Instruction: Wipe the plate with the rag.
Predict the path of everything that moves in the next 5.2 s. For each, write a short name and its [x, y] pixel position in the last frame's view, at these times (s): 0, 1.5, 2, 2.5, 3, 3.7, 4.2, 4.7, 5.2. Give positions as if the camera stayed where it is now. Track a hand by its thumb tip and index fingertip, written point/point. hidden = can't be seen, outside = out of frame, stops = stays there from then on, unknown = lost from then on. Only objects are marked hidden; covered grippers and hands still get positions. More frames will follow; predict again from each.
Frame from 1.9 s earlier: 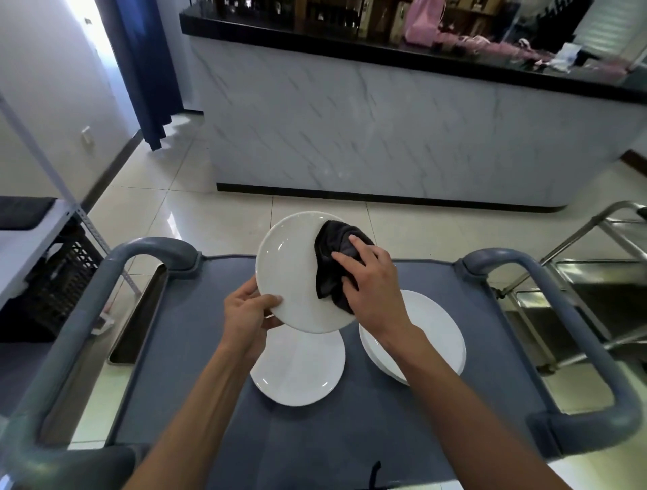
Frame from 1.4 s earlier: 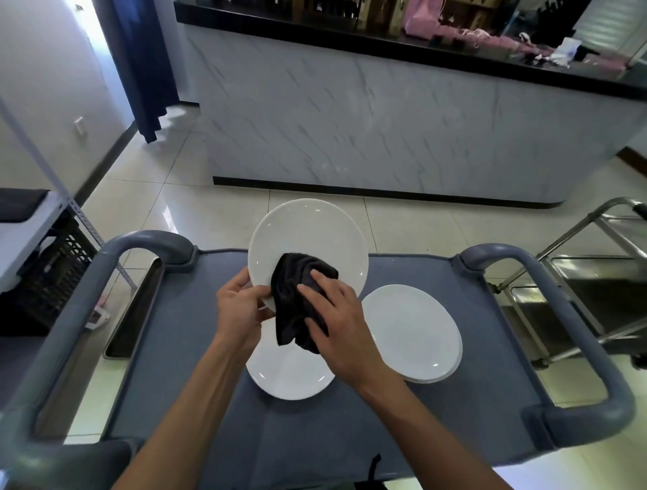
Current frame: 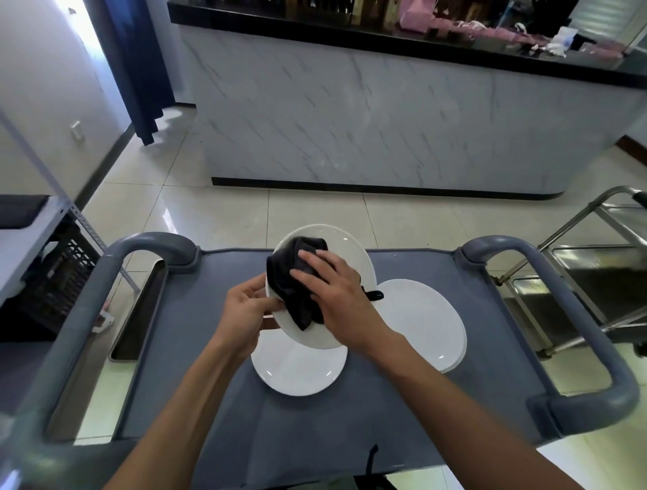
black rag: [298, 278] [311, 280] [329, 258] [319, 257] [328, 267] [336, 267] [332, 288] [334, 324] [321, 324]
white plate: [321, 286] [304, 252] [306, 268] [310, 287] [309, 292] [303, 279] [295, 293] [301, 292] [299, 282]
left hand: [283, 309]/[292, 279] [270, 280]/[270, 255] [271, 296]/[275, 269] [274, 310]/[282, 277] [274, 308]/[281, 275] [252, 277]/[287, 300] [280, 309]/[294, 321] [255, 296]/[269, 292] [260, 287]/[265, 277]
right hand: [319, 292]/[297, 270] [323, 294]/[317, 266] [340, 271]/[343, 236] [328, 265]/[336, 225] [334, 275]/[342, 231] [349, 270]/[354, 237] [344, 282]/[343, 262] [353, 320]/[340, 296] [340, 324]/[330, 287]

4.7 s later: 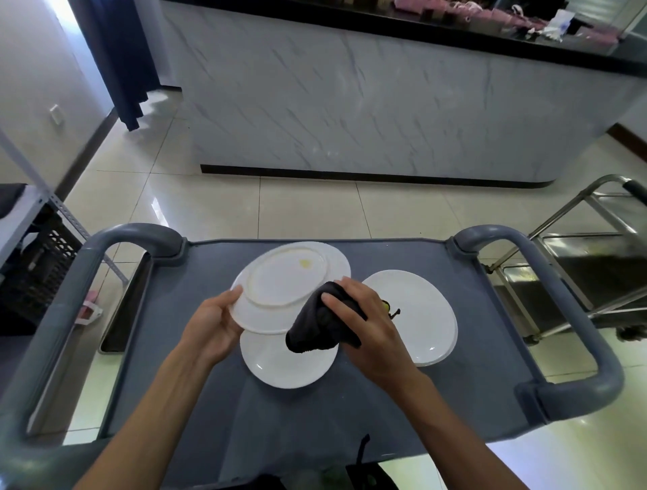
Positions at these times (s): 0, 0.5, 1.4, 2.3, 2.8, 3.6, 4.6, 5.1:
black rag: [323, 318] [310, 319] [312, 312] [309, 259] [334, 258] [289, 296] [399, 273] [477, 309]
white plate: [290, 286] [288, 276] [301, 289] [306, 293] [296, 266] [286, 254] [344, 278] [390, 271]
left hand: [243, 290]/[258, 286] [247, 281]/[253, 270] [265, 288]/[275, 280] [287, 284]/[292, 271] [257, 278]/[265, 263] [250, 270]/[259, 257] [311, 281]/[320, 269] [382, 261]/[390, 261]
right hand: [343, 314]/[330, 291] [331, 318]/[320, 281] [303, 328]/[306, 292] [314, 245]/[309, 228] [340, 237]/[345, 221] [289, 307]/[284, 275] [402, 273]/[402, 247] [484, 301]/[484, 278]

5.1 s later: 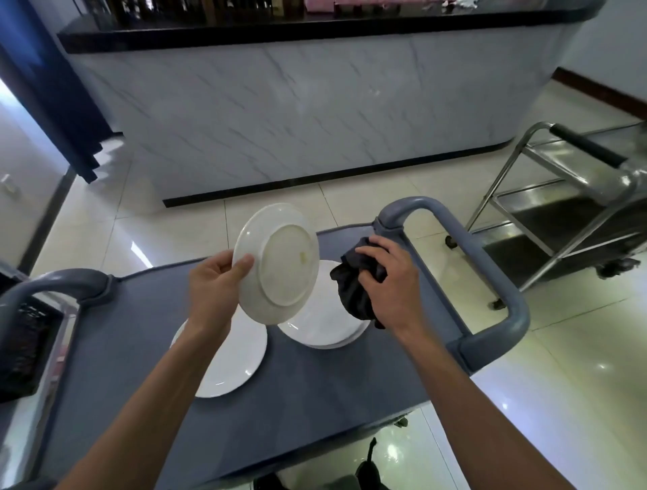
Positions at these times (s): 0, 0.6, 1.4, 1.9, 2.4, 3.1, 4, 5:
black rag: [358, 281] [406, 310] [403, 332] [384, 327] [293, 340] [193, 353] [202, 339] [239, 339]
white plate: [276, 264] [334, 279] [326, 300] stops
left hand: [248, 257]/[256, 255] [329, 296]/[335, 292] [334, 345]/[346, 331] [324, 339]/[325, 334] [221, 369]/[223, 358] [173, 375]/[172, 369] [184, 371]/[183, 356] [190, 366]/[197, 350]
right hand: [363, 272]/[358, 251] [408, 298]/[406, 278] [404, 317]/[401, 299] [385, 314]/[379, 296] [293, 331]/[280, 312] [203, 351]/[189, 339] [213, 357]/[201, 330] [241, 354]/[240, 330]

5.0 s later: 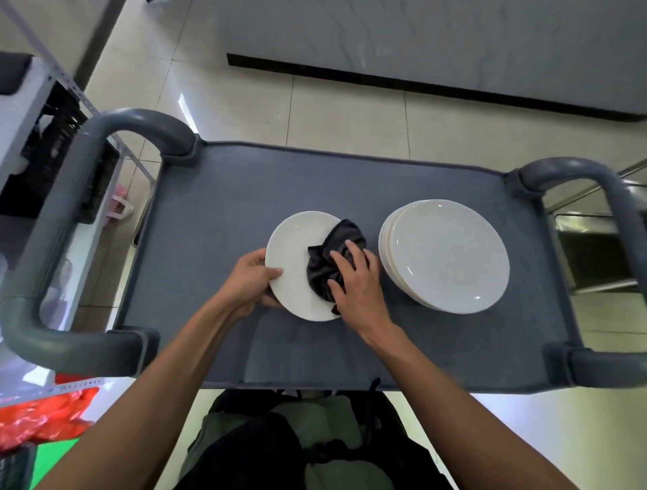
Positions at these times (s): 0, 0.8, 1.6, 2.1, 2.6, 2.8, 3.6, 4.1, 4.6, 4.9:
black rag: [334, 261] [308, 206] [321, 215] [343, 205] [331, 166] [309, 183] [340, 182] [321, 220] [351, 214] [419, 203]
white plate: [314, 266] [317, 256] [311, 176] [313, 184] [340, 220] [339, 222] [309, 207] [312, 183] [344, 174] [375, 179]
left hand: [280, 273]/[290, 258] [279, 275]/[291, 251] [278, 221]/[282, 192] [280, 225]/[283, 195] [299, 246]/[309, 219] [296, 251]/[306, 222] [270, 240]/[278, 213] [279, 222]/[283, 193] [304, 215]/[310, 184] [333, 211]/[344, 185]
right hand: [333, 278]/[336, 251] [317, 217]/[309, 185] [320, 239]/[314, 208] [351, 225]/[345, 197] [343, 178]/[338, 144] [319, 199]/[306, 171] [348, 189]/[346, 162] [314, 242]/[316, 210] [342, 235]/[352, 193] [416, 216]/[430, 179]

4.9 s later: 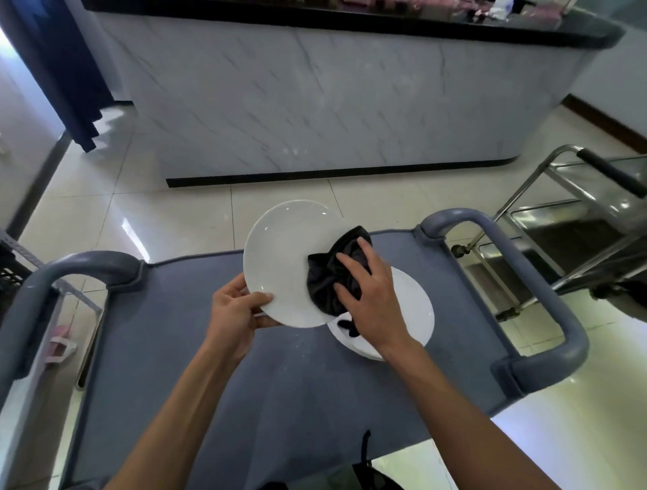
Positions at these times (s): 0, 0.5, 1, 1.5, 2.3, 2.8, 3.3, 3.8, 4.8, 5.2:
black rag: [338, 275] [381, 237] [408, 243] [426, 251] [449, 263] [457, 283] [440, 287] [424, 285] [431, 262] [423, 245]
white plate: [301, 264] [358, 265] [379, 265] [392, 268] [417, 277] [406, 283] [391, 250] [410, 273] [428, 291] [415, 270]
left hand: [270, 299]/[273, 277] [319, 284]/[332, 260] [337, 282]/[351, 259] [349, 284]/[368, 274] [364, 277]/[364, 297] [367, 291]/[372, 288] [363, 267]/[358, 251] [382, 283]/[383, 270] [408, 275]/[409, 270] [383, 273]/[387, 265]
right hand: [339, 286]/[340, 255] [382, 251]/[400, 199] [406, 253]/[413, 197] [427, 254]/[440, 216] [449, 265]/[461, 240] [450, 282]/[465, 259] [444, 288]/[441, 249] [427, 282]/[427, 248] [430, 253]/[423, 231] [424, 218]/[418, 202]

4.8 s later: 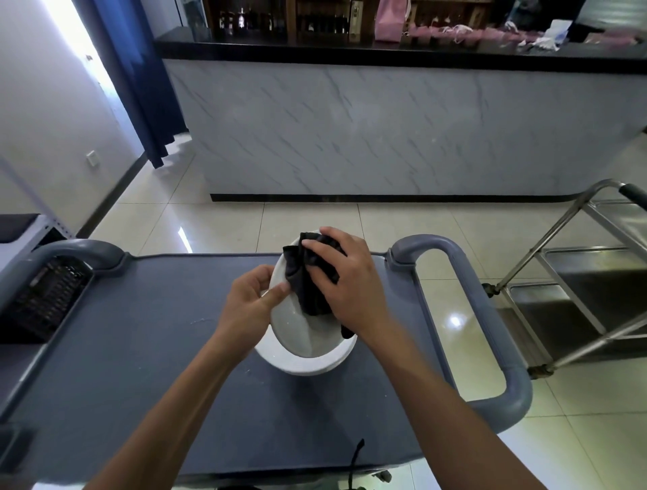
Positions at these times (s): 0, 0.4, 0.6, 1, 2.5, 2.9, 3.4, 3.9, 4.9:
black rag: [313, 273] [320, 258] [320, 257] [307, 276] [342, 256] [301, 254] [331, 268] [348, 283] [364, 318]
white plate: [309, 301] [299, 279] [288, 273] [284, 260] [303, 278] [298, 291] [298, 292] [290, 276] [301, 295]
left hand: [289, 282]/[294, 278] [262, 276]/[269, 270] [251, 272]/[261, 267] [253, 264]/[260, 256] [266, 269]/[274, 260] [271, 272]/[281, 264] [267, 278]/[274, 270] [269, 263]/[275, 260] [288, 319]/[304, 318]
right hand: [313, 264]/[309, 241] [319, 230]/[321, 215] [320, 234]/[323, 218] [298, 265]/[312, 241] [336, 241]/[346, 215] [292, 256]/[296, 226] [325, 258]/[327, 237] [346, 277]/[350, 256] [367, 314]/[373, 294]

